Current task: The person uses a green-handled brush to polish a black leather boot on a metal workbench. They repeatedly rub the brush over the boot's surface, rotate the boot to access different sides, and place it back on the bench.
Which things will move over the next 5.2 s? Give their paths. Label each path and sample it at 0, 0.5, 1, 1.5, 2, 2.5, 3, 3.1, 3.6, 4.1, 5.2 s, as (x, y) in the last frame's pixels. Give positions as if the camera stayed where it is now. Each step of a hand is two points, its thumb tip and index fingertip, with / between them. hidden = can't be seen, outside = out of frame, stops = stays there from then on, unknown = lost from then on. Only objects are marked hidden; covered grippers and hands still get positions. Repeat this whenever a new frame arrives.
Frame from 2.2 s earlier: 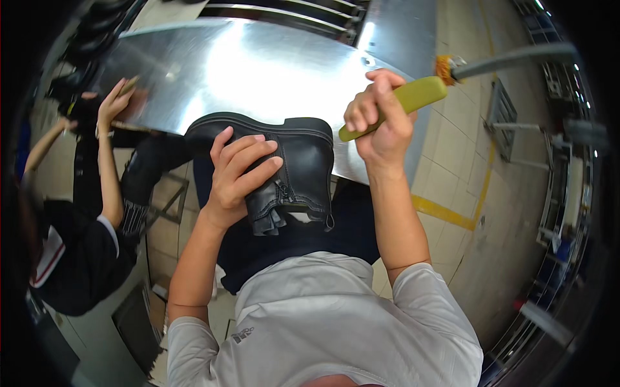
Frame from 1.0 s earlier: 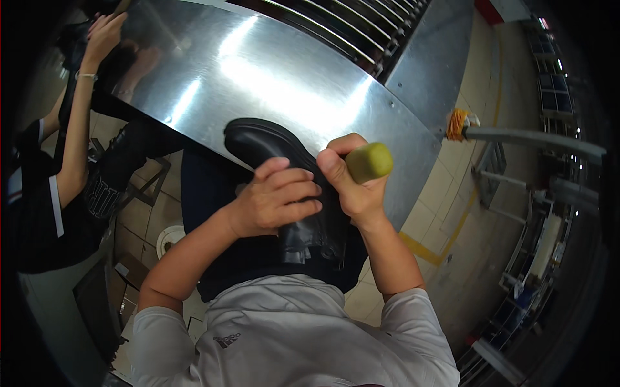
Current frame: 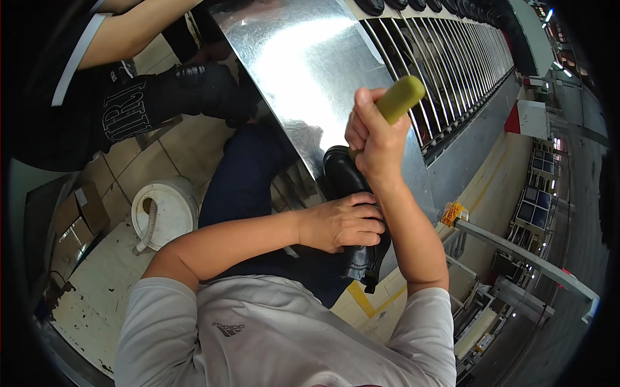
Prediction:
green-handled brush tool: (389, 108) (461, 186) (428, 258) (425, 253) (406, 249) (407, 233) (351, 217) (355, 214) (359, 194) (356, 179) (354, 136)
black leather boot: (355, 213) (368, 206) (356, 228) (375, 243) (387, 231) (391, 227) (346, 171) (341, 173) (228, 190) (257, 194) (251, 162)
left hand: (352, 240)/(376, 241) (362, 239)/(387, 234) (342, 238)/(362, 233) (369, 247)/(379, 236) (384, 240)/(398, 210) (422, 192)/(397, 206) (323, 197)/(323, 179) (315, 197)/(318, 177) (210, 240)/(198, 206) (239, 238)/(232, 190) (208, 172)/(228, 148)
right hand: (359, 90)/(362, 107) (478, 166)/(459, 157) (442, 251)/(428, 245) (443, 244)/(425, 241) (427, 237)/(416, 235) (422, 218)/(407, 218) (370, 197)/(349, 201) (371, 194)/(350, 199) (371, 172)/(361, 168) (367, 154)/(359, 156) (347, 108)/(345, 114)

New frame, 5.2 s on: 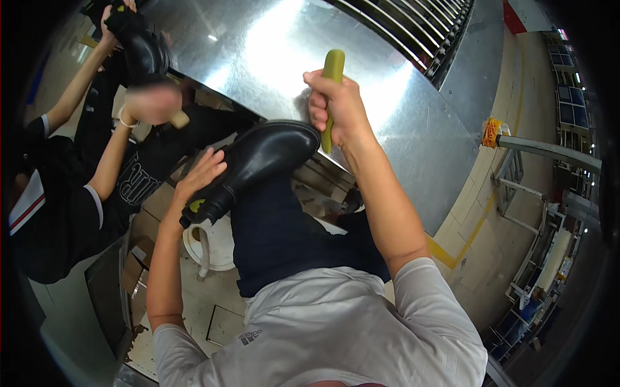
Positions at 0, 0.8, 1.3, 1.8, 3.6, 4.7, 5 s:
green-handled brush tool: (331, 99) (347, 105) (314, 78) (308, 75) (413, 118) (390, 103) (405, 125)
black leather boot: (252, 166) (255, 170) (252, 175) (250, 174) (255, 170) (267, 180) (271, 187)
left hand: (218, 191)/(225, 164) (223, 198)/(232, 169) (218, 194)/(236, 169) (217, 194)/(236, 168) (226, 203)/(229, 169) (258, 232)/(241, 209) (265, 232)/(254, 210)
right hand: (307, 76)/(312, 82) (325, 79)/(329, 85) (283, 66)/(290, 72) (275, 68)/(281, 70) (440, 97)/(419, 89) (383, 78)/(367, 93) (411, 103)/(381, 112)

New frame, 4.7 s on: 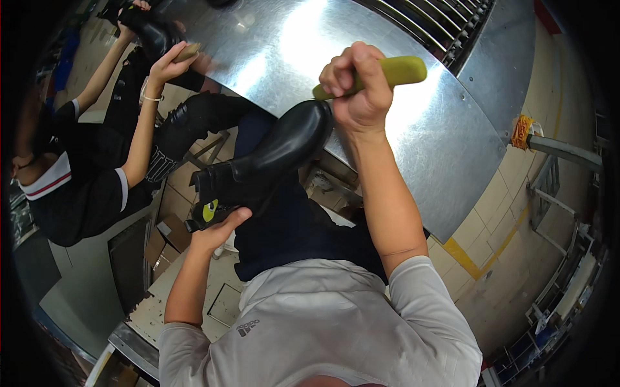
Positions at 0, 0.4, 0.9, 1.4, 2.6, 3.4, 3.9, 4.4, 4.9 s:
green-handled brush tool: (372, 77) (377, 98) (283, 237) (432, 95) (426, 103) (425, 115) (422, 108) (422, 102) (464, 85)
black leather boot: outside outside outside outside outside outside (280, 23) (357, 117) (358, 113)
left hand: (249, 213)/(238, 190) (253, 213)/(247, 191) (251, 203)/(251, 183) (254, 199)/(246, 180) outside outside (286, 15)/(277, 23) (359, 119)/(354, 117) (367, 122)/(361, 115)
right hand: (358, 49)/(346, 69) (380, 71)/(349, 86) (237, 216)/(259, 197) (408, 89)/(414, 84) (422, 105)/(425, 95) (418, 101)/(433, 91) (421, 97)/(435, 93) (422, 98)/(432, 94) (490, 61)/(455, 54)

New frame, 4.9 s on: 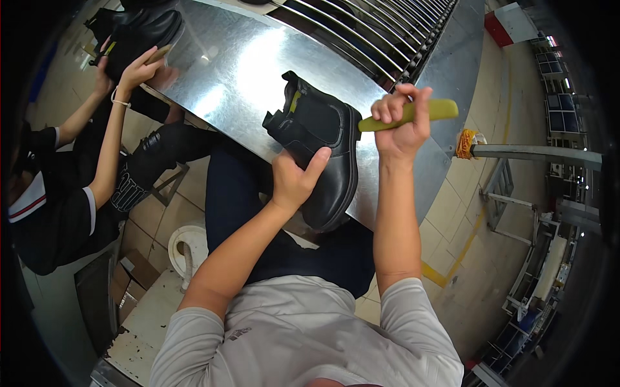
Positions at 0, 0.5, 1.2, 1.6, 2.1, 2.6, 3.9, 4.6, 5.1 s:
green-handled brush tool: (409, 115) (398, 136) (395, 96) (403, 187) (346, 271) (345, 183) (391, 166) (307, 113) (241, 83)
black leather boot: (320, 145) (319, 144) (318, 145) (320, 148) (274, 160) (247, 204) (300, 198) (277, 188) (285, 183)
left hand: (327, 153)/(321, 146) (327, 153)/(322, 147) (332, 154)/(322, 144) (332, 148)/(322, 142) (275, 174)/(268, 149) (232, 214)/(228, 176) (278, 199)/(304, 195) (293, 220)/(315, 213) (305, 220)/(325, 213)
right hand: (431, 92)/(402, 90) (416, 117)/(392, 120) (408, 71)/(387, 81) (429, 172)/(398, 173) (311, 258)/(314, 244) (354, 154)/(334, 160) (384, 149)/(372, 152) (277, 115)/(281, 121) (214, 82)/(222, 88)

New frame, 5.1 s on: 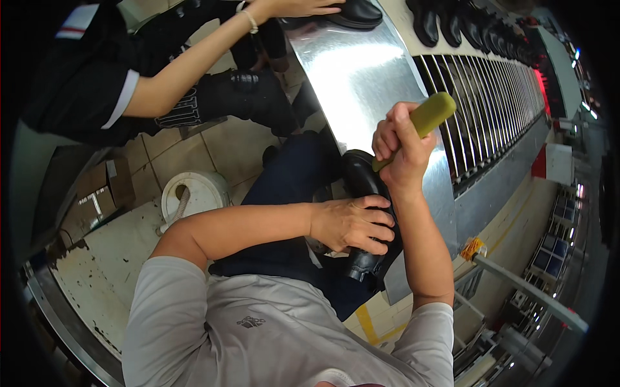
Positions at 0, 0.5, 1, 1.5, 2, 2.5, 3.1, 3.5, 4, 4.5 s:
green-handled brush tool: (417, 128) (471, 167) (441, 209) (440, 209) (436, 209) (441, 218) (441, 224) (443, 221) (443, 219) (446, 234)
black leather boot: (368, 213) (384, 211) (76, 316) (81, 370) hidden hidden hidden (69, 353) hidden hidden
left hand: (354, 247)/(380, 253) (364, 233)/(398, 236) (80, 311)/(51, 311) unknown
right hand: (400, 107)/(392, 112) (469, 144)/(465, 151) (454, 194)/(444, 198) (450, 195)/(445, 190) (444, 196)/(440, 190) (451, 203)/(441, 206) (452, 209)/(442, 215) (451, 207)/(441, 213) (451, 205)/(447, 204) (455, 221)/(452, 219)

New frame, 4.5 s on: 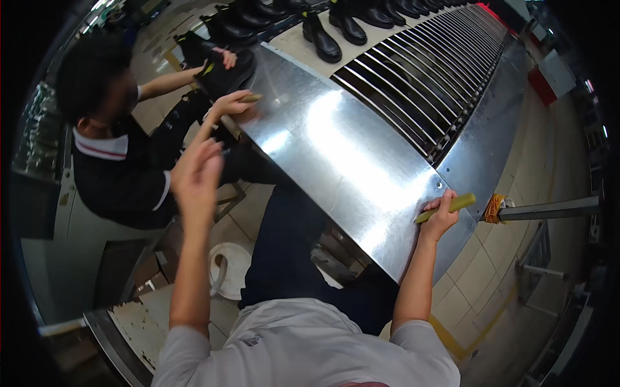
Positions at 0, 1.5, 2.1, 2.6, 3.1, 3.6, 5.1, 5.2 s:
green-handled brush tool: (447, 208) (448, 204) (435, 158) (434, 175) (430, 209) (430, 205) (413, 252) (413, 251)
left hand: (216, 160)/(211, 141) (360, 184)/(361, 180) (369, 202)/(367, 196) (369, 204)/(366, 195) (369, 202)/(368, 196) (372, 199)/(368, 196) (377, 197)/(368, 188) (378, 198)/(368, 189)
right hand: (449, 191)/(445, 192) (452, 188)/(448, 186) (445, 135)/(431, 143) (436, 153)/(420, 163) (442, 195)/(424, 203) (431, 193)/(412, 205) (429, 239)/(430, 232) (428, 238)/(429, 232)

